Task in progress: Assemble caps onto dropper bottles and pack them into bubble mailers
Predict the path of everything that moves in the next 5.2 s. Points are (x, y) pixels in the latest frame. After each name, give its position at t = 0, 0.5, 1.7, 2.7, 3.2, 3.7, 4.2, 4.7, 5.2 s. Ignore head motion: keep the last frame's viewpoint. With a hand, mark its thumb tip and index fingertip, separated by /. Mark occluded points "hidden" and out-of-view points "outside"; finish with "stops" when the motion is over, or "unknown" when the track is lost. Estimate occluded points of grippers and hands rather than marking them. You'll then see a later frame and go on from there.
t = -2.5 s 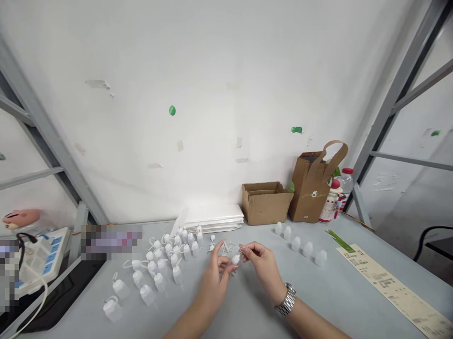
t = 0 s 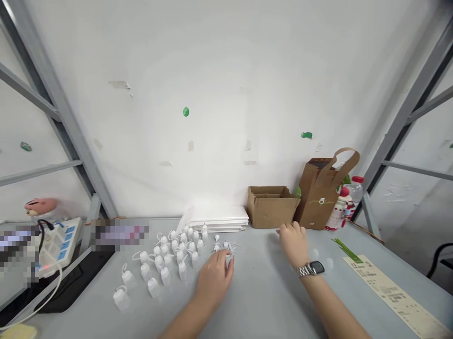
translucent dropper bottle: (280, 232) (230, 253) (231, 256) (238, 259) (234, 255) (229, 247) (233, 254) (235, 257) (234, 259)
thin plastic tether with ring: hidden (240, 248) (243, 246) (238, 250) (237, 239) (227, 235) (225, 238) (225, 242) (225, 246)
left hand: (229, 260)/(232, 257) (229, 257)/(232, 250) (234, 258)/(234, 254) (240, 264)/(240, 257) (237, 259)/(235, 248) (230, 250)/(228, 242) (229, 248)/(235, 244) (230, 251)/(236, 247) (228, 255)/(238, 247)
right hand: (280, 228)/(278, 235) (243, 245)/(237, 244) (245, 243)/(241, 244) (241, 246)/(242, 248) (241, 247)/(233, 245) (243, 244)/(237, 250) (232, 258)/(234, 260) (235, 262)/(237, 266) (237, 264)/(236, 270)

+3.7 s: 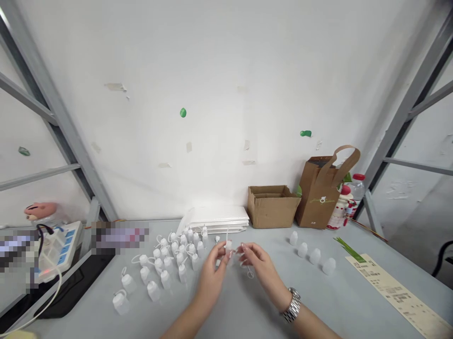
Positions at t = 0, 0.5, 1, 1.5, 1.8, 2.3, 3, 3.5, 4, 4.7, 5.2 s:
translucent dropper bottle: (229, 249) (233, 255) (235, 259) (234, 261) (233, 258) (233, 259) (232, 262) (233, 256) (233, 258) (236, 262) (236, 264)
thin plastic tether with ring: (227, 236) (225, 239) (225, 243) (225, 247) (228, 237) (224, 240) (222, 248) (226, 239) (226, 240) (224, 246) (222, 251)
left hand: (230, 252)/(228, 243) (229, 250)/(235, 245) (230, 253)/(236, 248) (228, 256)/(238, 248) (227, 255)/(236, 245) (225, 254)/(233, 247) (225, 256)/(232, 246) (225, 247)/(233, 242) (234, 254)/(236, 244) (230, 255)/(238, 246) (228, 256)/(238, 251)
right hand: (243, 246)/(237, 251) (232, 260)/(235, 262) (235, 263)/(237, 267) (238, 265)/(237, 271) (234, 266)/(240, 272) (229, 266)/(238, 268) (233, 271)/(239, 275) (232, 268)/(232, 269) (229, 264)/(228, 265) (236, 262)/(237, 267) (240, 267)/(235, 267)

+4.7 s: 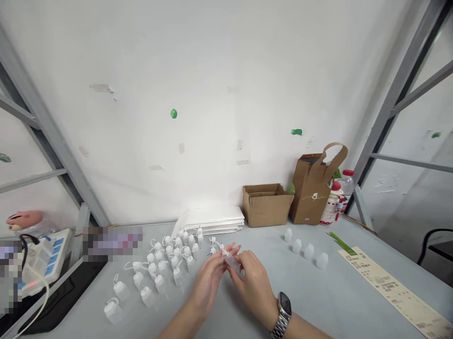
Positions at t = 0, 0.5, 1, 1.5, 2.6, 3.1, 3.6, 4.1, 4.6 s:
thin plastic tether with ring: (219, 247) (218, 252) (218, 251) (218, 252) (226, 254) (225, 243) (219, 245) stops
left hand: (225, 256)/(233, 246) (224, 257)/(234, 251) (223, 256)/(234, 249) (222, 257)/(233, 252) (224, 258)/(232, 255) (226, 265)/(234, 253) (223, 250)/(232, 247) (229, 253)/(230, 248) (228, 256)/(234, 245)
right hand: (232, 263)/(233, 267) (236, 267)/(231, 267) (236, 267)/(230, 268) (232, 270)/(231, 274) (232, 272)/(231, 275) (227, 268)/(230, 272) (228, 267)/(229, 270) stops

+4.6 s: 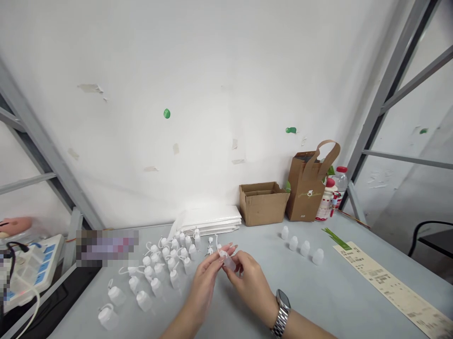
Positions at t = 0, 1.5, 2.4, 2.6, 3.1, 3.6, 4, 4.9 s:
left hand: (225, 256)/(231, 245) (224, 251)/(229, 254) (219, 249)/(224, 244) (217, 247)/(224, 247) (219, 250)/(223, 248) (216, 247)/(223, 244) (220, 252)/(226, 242) (216, 253)/(226, 244)
right hand: (228, 265)/(231, 269) (232, 268)/(229, 268) (224, 264)/(225, 272) (222, 262)/(222, 271) (228, 269)/(226, 271) (225, 257)/(226, 274) (226, 256)/(227, 270) (224, 260)/(227, 267)

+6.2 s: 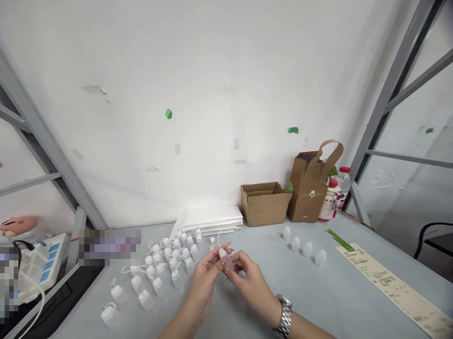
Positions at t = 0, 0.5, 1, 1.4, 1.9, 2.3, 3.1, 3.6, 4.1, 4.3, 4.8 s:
translucent dropper bottle: (226, 260) (229, 261) (229, 261) (228, 261) (226, 263) (224, 265) (198, 244) (205, 248) (227, 256) (229, 259) (228, 268)
thin plastic tether with ring: (219, 242) (220, 247) (217, 245) (219, 243) (223, 243) (215, 246) (207, 246) (197, 255) (218, 266) (220, 268) hidden
white dropper cap: hidden hidden hidden hidden hidden hidden (214, 263) (217, 261) (235, 250) (234, 255) (234, 264)
left hand: (227, 254)/(228, 243) (225, 255)/(230, 242) (222, 257)/(230, 245) (221, 256)/(232, 248) (219, 256)/(230, 248) (219, 254)/(228, 248) (204, 242)/(197, 240) (211, 243)/(203, 245) (230, 260)/(224, 261) (231, 265)/(226, 265) (228, 269)/(229, 247)
right hand: (224, 265)/(226, 267) (229, 266)/(232, 272) (230, 269)/(231, 274) (227, 268)/(232, 276) (225, 273)/(231, 276) (222, 274)/(226, 277) (228, 258)/(224, 255) (218, 263)/(218, 263) (236, 250)/(234, 248) (235, 255)/(231, 255) (240, 261)/(235, 265)

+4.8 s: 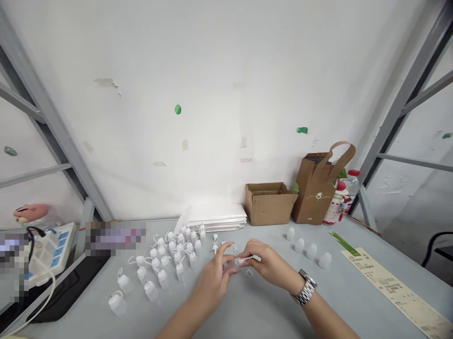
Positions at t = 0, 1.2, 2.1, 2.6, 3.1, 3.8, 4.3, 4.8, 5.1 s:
translucent dropper bottle: (231, 265) (231, 259) (237, 260) (238, 261) (238, 261) (238, 262) (252, 234) (255, 229) (257, 228)
thin plastic tether with ring: hidden (241, 244) (244, 245) (242, 247) (242, 247) (239, 249) (251, 224) (254, 220) (258, 220)
white dropper cap: (239, 262) (235, 255) (239, 256) (239, 257) (239, 257) (239, 259) (253, 230) (255, 225) (258, 224)
left hand: (232, 266)/(233, 245) (229, 264)/(233, 241) (234, 262)/(226, 238) (236, 263)/(228, 239) (237, 262)/(229, 240) (236, 265)/(230, 244) (233, 262)/(232, 248) (222, 255)/(224, 247) (222, 256)/(223, 246)
right hand: (244, 259)/(239, 262) (239, 252)/(243, 265) (248, 234)/(248, 239) (245, 239)/(248, 251) (245, 239)/(251, 254) (240, 243)/(245, 257) (252, 220)/(253, 230) (254, 216)/(253, 221) (264, 215)/(263, 217)

